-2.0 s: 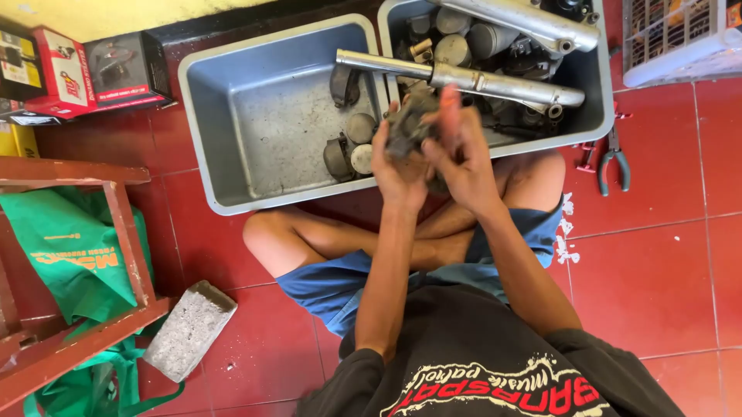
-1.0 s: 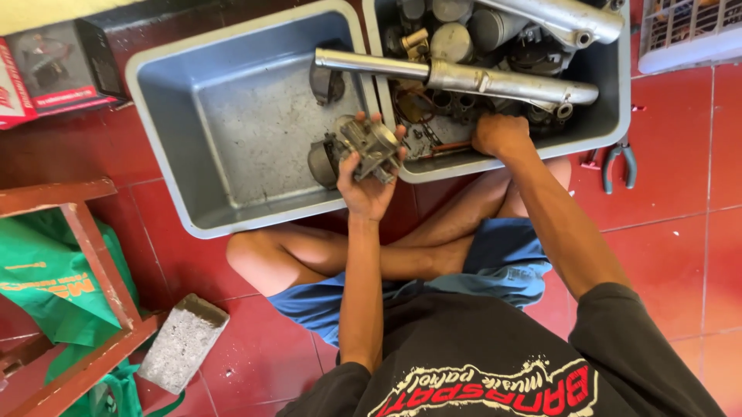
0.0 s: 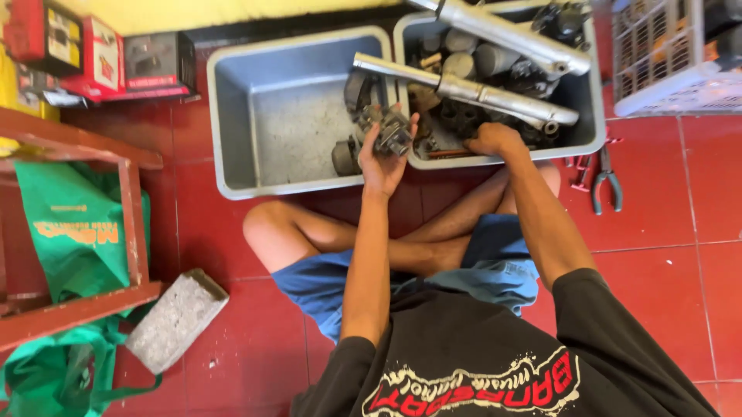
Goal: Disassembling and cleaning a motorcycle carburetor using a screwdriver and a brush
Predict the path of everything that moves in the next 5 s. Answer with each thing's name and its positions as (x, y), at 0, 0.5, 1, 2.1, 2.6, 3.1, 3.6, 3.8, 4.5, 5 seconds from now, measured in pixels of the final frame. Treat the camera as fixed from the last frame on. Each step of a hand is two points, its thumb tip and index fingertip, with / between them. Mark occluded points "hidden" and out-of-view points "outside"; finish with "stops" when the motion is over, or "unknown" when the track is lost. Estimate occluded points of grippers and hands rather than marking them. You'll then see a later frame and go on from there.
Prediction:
metal motorcycle carburetor: (388, 131) (393, 138) (392, 140) (377, 146) (368, 147) (365, 152) (370, 163) (378, 163) (373, 171) (372, 183)
long black-handled screwdriver: hidden hidden hidden (464, 149) (466, 152) (466, 156) (444, 206) (443, 218) (436, 210) (442, 214)
left hand: (373, 122)/(381, 105) (379, 131)/(385, 112) (378, 131)/(391, 125) (389, 149)/(359, 122) (385, 151)/(349, 123) (389, 157)/(349, 124) (389, 168)/(349, 135) (384, 173)/(364, 148) (399, 179)/(353, 145) (405, 189)/(363, 163)
right hand: (468, 142)/(480, 145) (472, 145)/(477, 146) (467, 140)/(478, 146) (448, 149)/(451, 146) (450, 152)/(453, 149) (451, 154)/(452, 153) (437, 201)/(423, 197) (443, 205)/(427, 199) (426, 207)/(413, 177) (438, 217)/(422, 192)

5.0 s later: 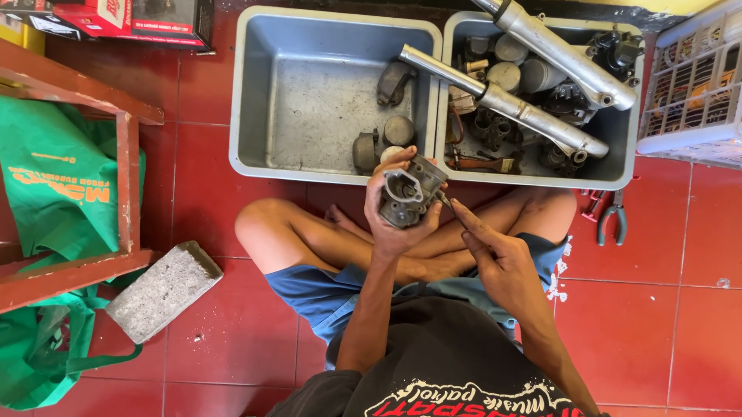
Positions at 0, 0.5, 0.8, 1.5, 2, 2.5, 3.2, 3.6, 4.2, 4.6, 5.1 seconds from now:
metal motorcycle carburetor: (410, 191) (410, 185) (399, 163) (438, 114) (434, 115) (424, 106) (434, 161) (449, 175) (462, 189) (453, 182) (447, 168)
long black-handled screwdriver: (475, 234) (527, 229) (539, 151) hidden hidden hidden hidden hidden hidden hidden hidden
small thin red screwdriver: hidden hidden hidden hidden hidden (496, 135) (504, 206) (493, 219) (495, 222) (494, 213) (494, 197)
left hand: (445, 203)/(405, 167) (443, 193)/(408, 159) (425, 167)/(386, 139) (447, 116)/(432, 108) (448, 117)/(426, 101) (434, 106)/(414, 101) (465, 189)/(398, 140) (479, 201)/(431, 156) (482, 213)/(450, 171) (476, 203)/(442, 163) (466, 191)/(427, 150)
right hand: (469, 236)/(458, 207) (498, 219)/(460, 190) (531, 150)/(525, 161) (485, 145)/(480, 155) (471, 170)/(467, 161) (504, 149)/(497, 140) (486, 217)/(486, 188) (494, 230)/(478, 222) (499, 221)/(487, 240) (489, 212)/(470, 200) (490, 197)/(486, 188)

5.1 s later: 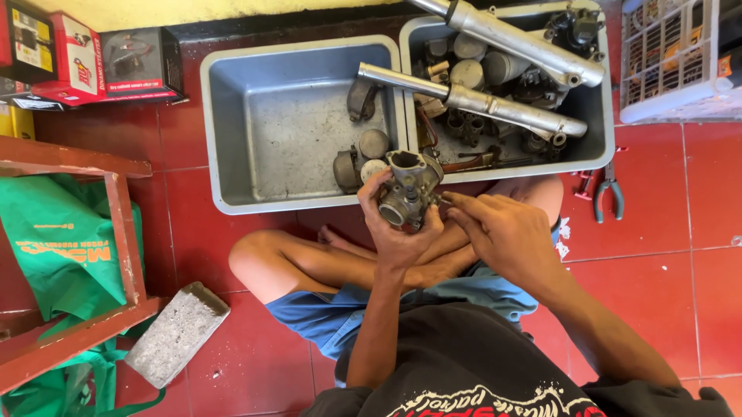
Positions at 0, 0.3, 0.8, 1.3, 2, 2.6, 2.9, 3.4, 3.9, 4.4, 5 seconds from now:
metal motorcycle carburetor: (409, 189) (389, 190) (404, 194) (406, 190) (413, 189) (416, 186) (397, 188) (389, 188) (392, 192) stops
small thin red screwdriver: (458, 208) (490, 213) (466, 228) (472, 205) (471, 190) (465, 187) (469, 187) (459, 204) (455, 207) (460, 211) (450, 189)
left hand: (433, 206)/(387, 176) (440, 201)/(358, 170) (432, 219)/(350, 185) (442, 204)/(373, 195) (445, 190)/(382, 185) (452, 191)/(390, 182) (439, 196)/(362, 182) (428, 202)/(343, 184) (431, 204)/(348, 184) (437, 206)/(367, 190) (434, 199)/(364, 188)
right hand: (454, 210)/(450, 201) (486, 223)/(478, 247) (465, 235)/(445, 201) (480, 197)/(491, 228) (476, 192)/(483, 201) (464, 193)/(466, 192) (472, 194)/(469, 193) (456, 207)/(433, 191) (457, 208)/(438, 198) (460, 210)/(447, 220) (452, 190)/(445, 190)

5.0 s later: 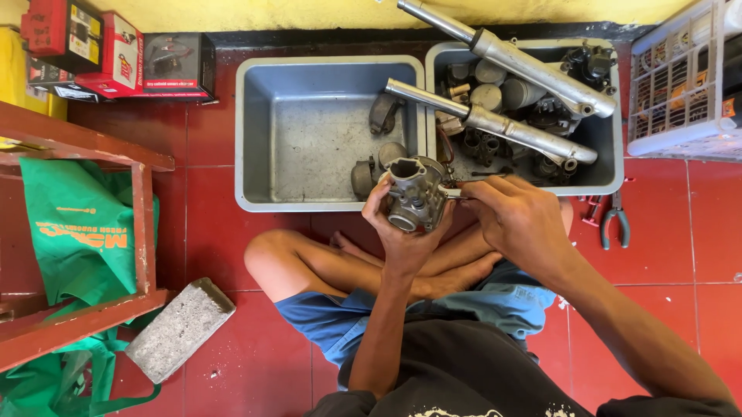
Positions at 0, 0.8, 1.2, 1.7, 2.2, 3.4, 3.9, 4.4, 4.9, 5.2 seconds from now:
metal motorcycle carburetor: (415, 195) (415, 195) (427, 199) (424, 194) (431, 199) (425, 198) (427, 199) (424, 198) (428, 195) (414, 189)
small thin red screwdriver: (468, 196) (473, 206) (478, 212) (476, 196) (479, 195) (477, 217) (479, 212) (478, 203) (472, 207) (505, 192)
left hand: (452, 204)/(387, 188) (451, 206)/(381, 188) (460, 209)/(399, 191) (459, 207)/(396, 186) (460, 210)/(404, 192) (456, 219)/(384, 184) (463, 215)/(395, 187) (454, 211)/(391, 189) (460, 219)/(401, 177) (457, 224)/(391, 171)
right hand: (470, 197)/(463, 196) (476, 212)/(454, 199) (480, 220)/(460, 208) (485, 190)/(473, 194) (461, 200)/(463, 205) (479, 219)/(464, 216) (475, 212)/(471, 210) (458, 207)/(459, 206) (460, 204)/(461, 204) (497, 199)/(515, 174)

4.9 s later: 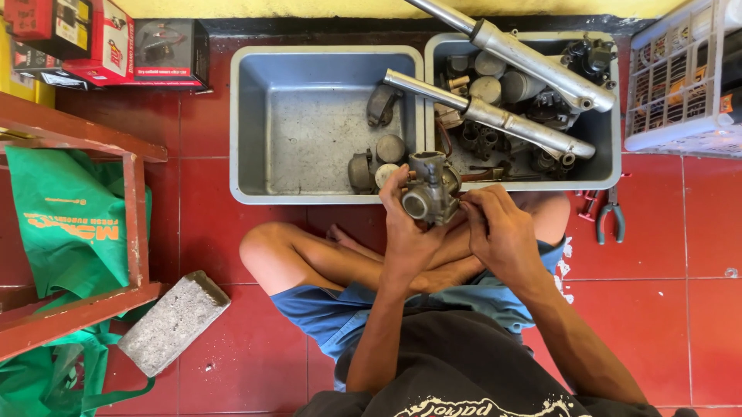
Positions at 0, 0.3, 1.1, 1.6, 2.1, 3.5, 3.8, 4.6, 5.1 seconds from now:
metal motorcycle carburetor: (430, 190) (416, 184) (420, 192) (419, 195) (434, 198) (409, 190) (409, 195) (412, 179) (410, 183)
small thin red screwdriver: (474, 204) (506, 189) (479, 232) (478, 223) (491, 139) (463, 222) (463, 221) (502, 180) (487, 195)
left hand: (462, 215)/(403, 172) (459, 220)/(393, 165) (441, 222)/(388, 170) (448, 224)/(391, 173) (470, 228)/(417, 170) (447, 210)/(383, 189) (450, 208)/(388, 193) (452, 197)/(393, 165) (457, 209)/(390, 173)
right hand: (463, 200)/(463, 200) (499, 196)/(518, 171) (472, 236)/(460, 215) (480, 228)/(465, 215) (473, 175)/(463, 183) (464, 237)/(452, 205) (464, 233)/(453, 202) (481, 183)/(470, 189) (484, 196)/(472, 199)

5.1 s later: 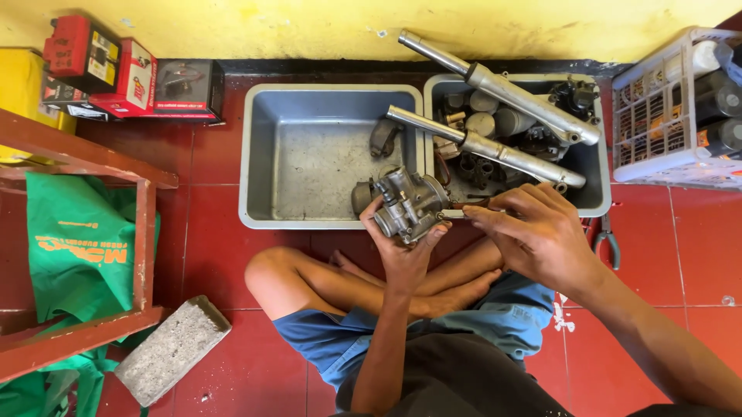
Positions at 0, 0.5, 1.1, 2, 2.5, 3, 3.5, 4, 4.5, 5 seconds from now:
metal motorcycle carburetor: (410, 205) (416, 205) (430, 205) (423, 211) (420, 215) (423, 217) (423, 217) (426, 216) stops
small thin red screwdriver: (482, 213) (510, 217) (485, 222) (484, 245) (484, 240) (484, 239) (488, 239) (489, 235) stops
left hand: (456, 229)/(392, 196) (451, 229)/(391, 189) (444, 226)/(411, 190) (445, 240)/(387, 196) (453, 236)/(396, 201) (453, 238)/(402, 200) (452, 237)/(404, 201) (456, 237)/(407, 199) (455, 235)/(406, 199) (463, 240)/(411, 202)
right hand: (480, 214)/(468, 218) (487, 211)/(491, 202) (466, 219)/(466, 207) (499, 256)/(482, 240) (496, 251)/(487, 239) (500, 255)/(483, 230) (496, 251)/(503, 230) (499, 240)/(497, 231) (496, 241)/(498, 229) (495, 239)/(495, 221)

